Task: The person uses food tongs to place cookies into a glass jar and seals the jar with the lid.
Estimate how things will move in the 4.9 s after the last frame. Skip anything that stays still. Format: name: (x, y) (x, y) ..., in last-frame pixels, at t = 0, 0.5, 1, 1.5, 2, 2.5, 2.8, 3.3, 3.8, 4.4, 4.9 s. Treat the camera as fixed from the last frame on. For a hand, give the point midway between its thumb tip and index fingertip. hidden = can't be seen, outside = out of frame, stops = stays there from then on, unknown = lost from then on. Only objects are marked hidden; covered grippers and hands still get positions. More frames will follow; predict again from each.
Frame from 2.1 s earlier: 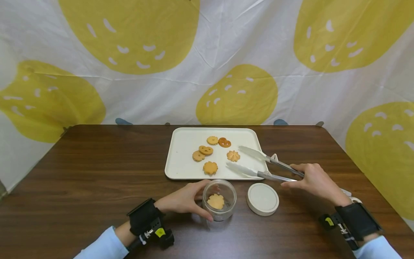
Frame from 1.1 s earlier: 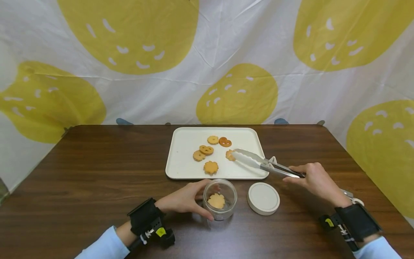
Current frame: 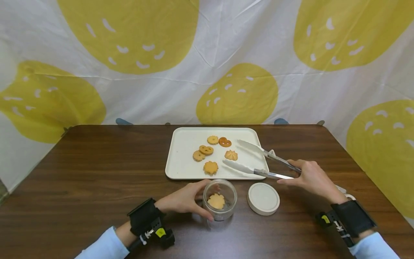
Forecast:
metal tongs with white tips: (268, 165) (267, 164) (267, 165) (268, 165) (271, 165) (272, 173) (274, 178) (274, 189) (267, 196) (263, 198) (261, 197)
flower-shaped swirl cookie: (231, 155) (231, 155) (232, 153) (233, 153) (233, 151) (228, 158) (228, 164) (224, 178) (216, 189) stops
right hand: (274, 169) (271, 169) (270, 169) (273, 170) (278, 172) (282, 178) (287, 183) (288, 191) (282, 197) (278, 199) (276, 198)

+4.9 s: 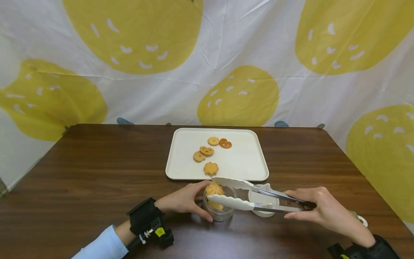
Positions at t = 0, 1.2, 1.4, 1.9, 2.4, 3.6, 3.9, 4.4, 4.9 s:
metal tongs with white tips: (261, 199) (261, 182) (262, 173) (264, 160) (259, 156) (252, 152) (252, 153) (253, 153) (257, 154)
flower-shaped swirl cookie: (214, 191) (219, 203) stops
right hand: (276, 200) (273, 186) (273, 179) (272, 166) (267, 161) (259, 158) (258, 158) (258, 158) (262, 160)

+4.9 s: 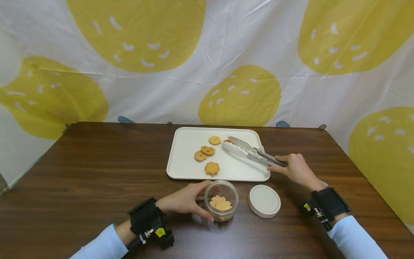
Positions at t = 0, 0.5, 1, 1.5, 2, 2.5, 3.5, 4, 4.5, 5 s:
metal tongs with white tips: (258, 155) (261, 160) (265, 164) (270, 171) (275, 184) (271, 197) (265, 200) (265, 199) (268, 177) (261, 161)
dark glazed pretzel cookie: (229, 142) (230, 148) (230, 151) (229, 156) (230, 170) (224, 186) (215, 195) (211, 199) stops
right hand: (263, 161) (268, 166) (271, 172) (281, 179) (289, 190) (285, 199) (281, 201) (281, 200) (278, 182) (268, 167)

